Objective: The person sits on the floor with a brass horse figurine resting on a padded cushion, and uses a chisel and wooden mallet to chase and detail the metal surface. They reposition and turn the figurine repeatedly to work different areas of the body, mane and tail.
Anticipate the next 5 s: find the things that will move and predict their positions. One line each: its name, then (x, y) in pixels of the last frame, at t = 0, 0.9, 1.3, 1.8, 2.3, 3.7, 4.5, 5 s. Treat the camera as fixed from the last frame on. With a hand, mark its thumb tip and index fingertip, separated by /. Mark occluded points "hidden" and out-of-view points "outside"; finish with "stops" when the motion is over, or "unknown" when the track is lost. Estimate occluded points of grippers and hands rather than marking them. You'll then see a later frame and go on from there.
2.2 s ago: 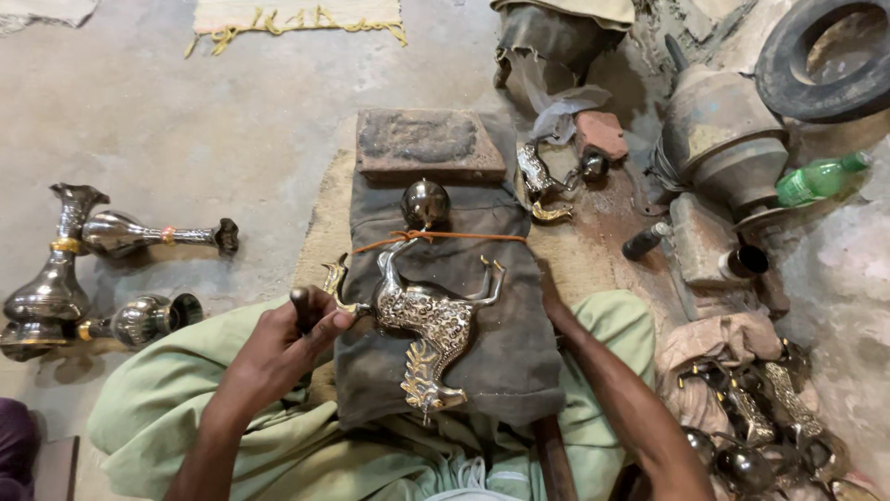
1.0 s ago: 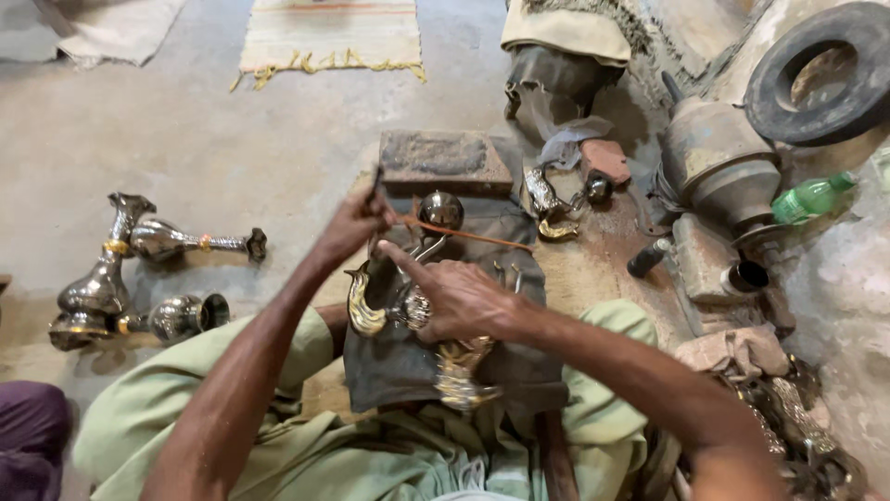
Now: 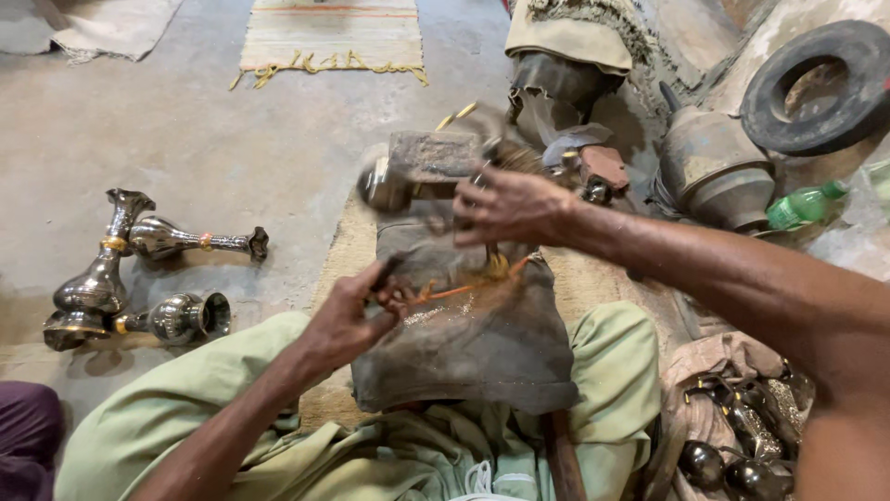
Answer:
brass horse figurine: (480, 188) (476, 248) (475, 249) (481, 243) stops
small dark chisel: (384, 274) (381, 253) (390, 242) (400, 230) (459, 234) (503, 252) stops
wooden stick mallet: (562, 458) (562, 458) (562, 458) (562, 458) (569, 425) (610, 248) (610, 264) (606, 280)
orange cord: (452, 291) (453, 291) (470, 341) (458, 295) stops
left hand: (402, 311)/(411, 284) (397, 282)/(388, 271) (422, 309)/(413, 297) (402, 264)/(394, 255) (471, 262)/(479, 238) (475, 270)/(503, 250) stops
right hand: (507, 213)/(462, 224) (511, 299)/(505, 261) (522, 385)/(522, 370) (554, 345)/(555, 325) (551, 417)/(560, 379) (610, 323)/(611, 288) (603, 330)/(607, 304) (602, 341)/(609, 306)

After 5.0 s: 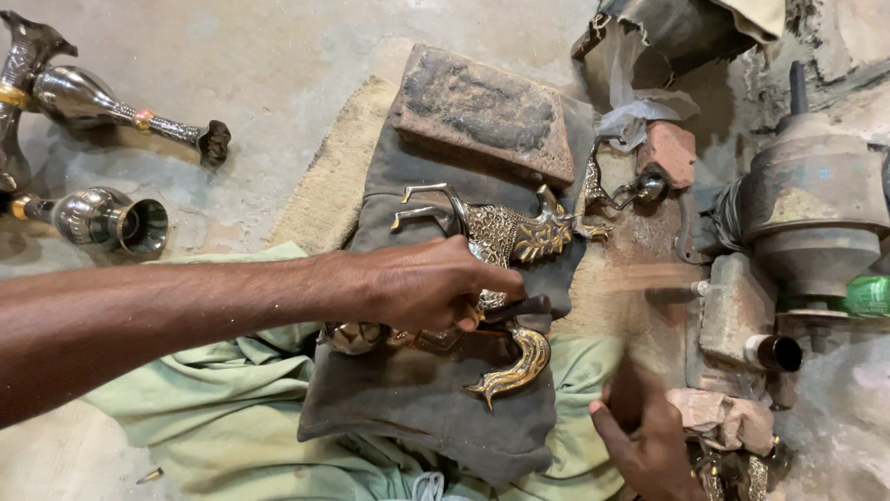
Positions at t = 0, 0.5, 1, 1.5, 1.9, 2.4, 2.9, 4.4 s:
small dark chisel: (515, 309) (511, 309) (508, 309) (505, 305) (501, 303) (498, 298) (494, 295) (476, 284)
wooden stick mallet: (637, 362) (629, 365) (623, 373) (650, 365) (668, 363) (624, 364) (588, 351) (574, 350)
left hand: (465, 323)/(516, 298) (463, 321)/(494, 302) (462, 323)/(495, 301) (456, 314)/(502, 296) (447, 309)/(500, 298) (444, 305)/(489, 292) (446, 305)/(494, 289) (435, 298)/(484, 282)
right hand: (597, 409)/(621, 371) (593, 405)/(627, 365) (587, 411)/(614, 377) (584, 410)/(605, 389) (580, 413)/(604, 390) (578, 408)/(600, 386) (580, 405)/(610, 368) (569, 406)/(592, 372)

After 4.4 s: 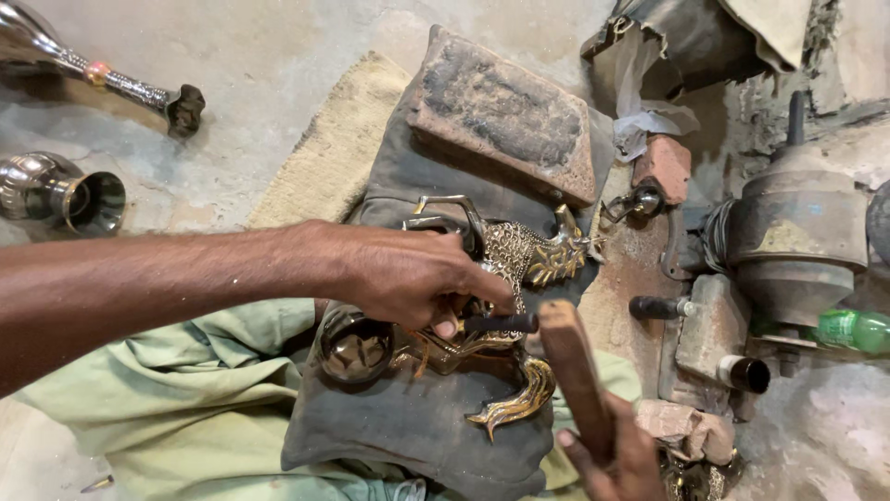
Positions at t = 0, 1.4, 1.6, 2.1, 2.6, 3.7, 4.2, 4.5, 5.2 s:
small dark chisel: (498, 324) (602, 332) (602, 332) (599, 331) (597, 337) (604, 354) (603, 362) (603, 364) (602, 369)
wooden stick mallet: (577, 383) (606, 366) (616, 340) (674, 326) (636, 340) (664, 353) (717, 358) (627, 356) (639, 364)
left hand: (452, 338)/(506, 323) (561, 356)/(605, 320) (562, 355)/(606, 320) (556, 356)/(603, 320) (557, 362)/(605, 328) (558, 375)/(622, 342) (555, 375)/(621, 348) (555, 376)/(619, 349) (546, 381)/(620, 352)
right hand: (564, 437)/(589, 402) (583, 437)/(612, 395) (596, 415)/(620, 373) (646, 418)/(657, 372) (645, 408)/(660, 374) (642, 411)/(665, 385) (631, 413)/(662, 385) (634, 408)/(654, 394) (642, 413)/(671, 399)

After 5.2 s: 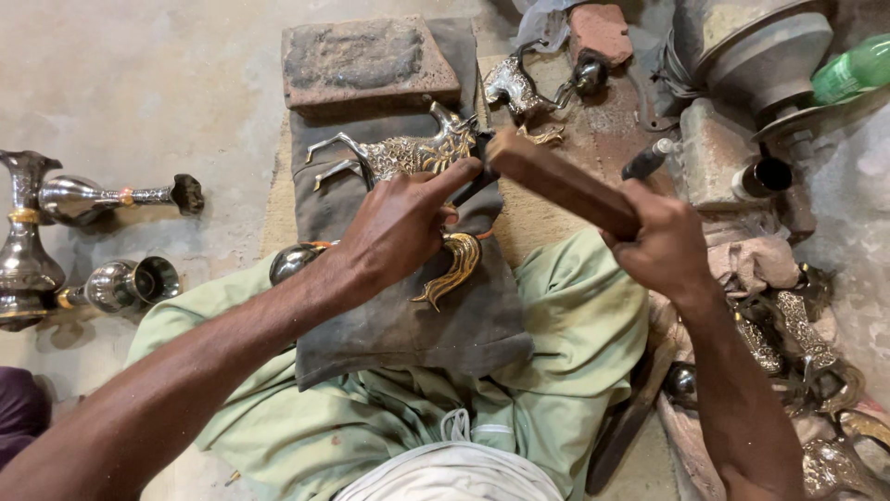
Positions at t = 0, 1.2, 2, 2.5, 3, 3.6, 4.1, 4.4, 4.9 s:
small dark chisel: (476, 185) (468, 192) (463, 199) (459, 204) (459, 206) (448, 209) stops
wooden stick mallet: (567, 186) (575, 193) (681, 157) (683, 164) (723, 146) (560, 212) (558, 213) (626, 193) (624, 184)
left hand: (440, 219)/(475, 161) (436, 226)/(467, 167) (434, 231)/(463, 174) (429, 234)/(459, 179) (426, 233)/(452, 184) (415, 240)/(448, 190) stops
right hand: (593, 229)/(612, 203) (611, 226)/(618, 218) (605, 216)/(611, 210) (610, 212)/(620, 208) (597, 222)/(611, 217) (600, 229)/(612, 203) (582, 242)/(607, 196) (588, 229)/(621, 198) (585, 239)/(625, 184)

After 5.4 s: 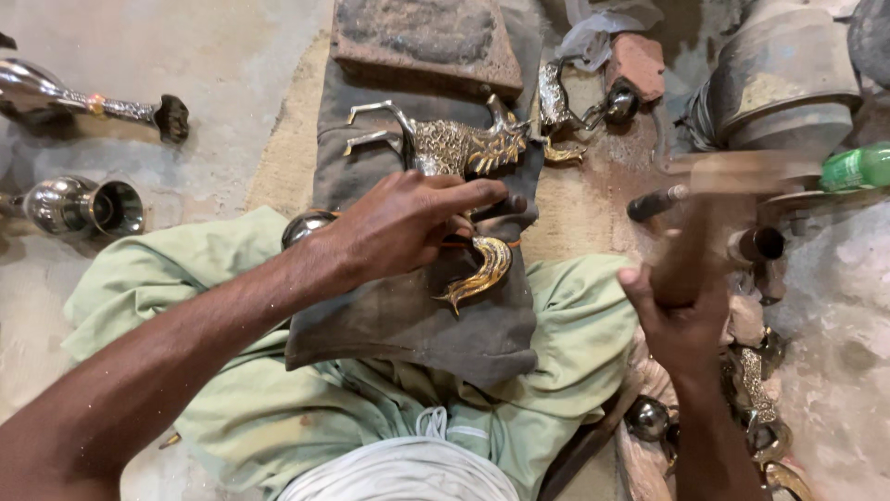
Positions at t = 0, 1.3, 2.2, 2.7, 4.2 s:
small dark chisel: (498, 209) (490, 197) (480, 193) (479, 189) (462, 182)
wooden stick mallet: (702, 227) (625, 211) (614, 181) (579, 184) (656, 135)
left hand: (455, 234)/(506, 189) (454, 226)/(497, 181) (434, 222)/(486, 175) (442, 216)/(486, 168) (443, 206)/(465, 158)
right hand: (621, 276)/(665, 236) (629, 223)/(652, 194) (611, 221)/(641, 183) (611, 214)/(636, 184) (610, 199)/(642, 160)

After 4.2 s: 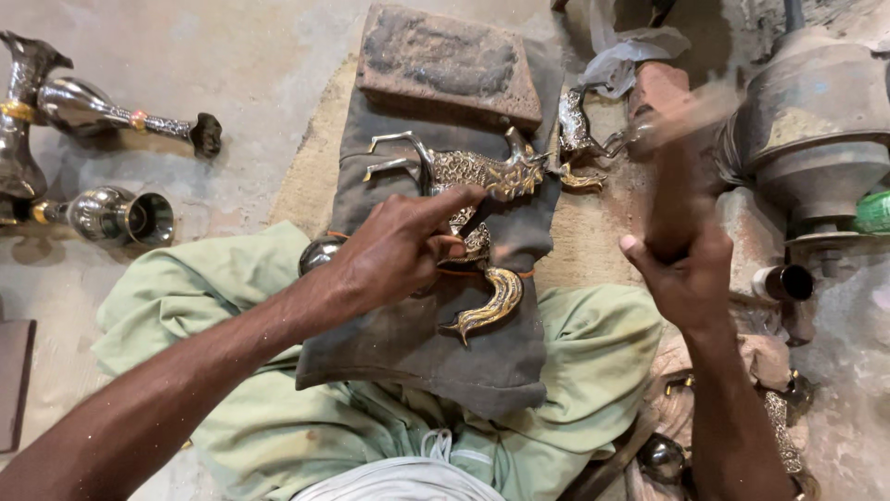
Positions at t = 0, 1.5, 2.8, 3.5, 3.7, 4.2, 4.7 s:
small dark chisel: (476, 218) (473, 217) (474, 223) (487, 229) (530, 195) (553, 205) (556, 209)
wooden stick mallet: (677, 178) (680, 169) (643, 189) (547, 311) (602, 289) (628, 233) (675, 211)
left hand: (456, 241)/(480, 195) (451, 242)/(477, 195) (441, 248)/(477, 207) (447, 248)/(499, 209) (501, 230)/(545, 178) (511, 236)/(549, 196) (510, 241)/(549, 199)
right hand: (627, 239)/(661, 202) (614, 248)/(650, 204) (605, 268)/(618, 235) (566, 346)/(581, 316) (560, 337)/(579, 330) (644, 291)/(664, 258) (649, 282)/(676, 247)

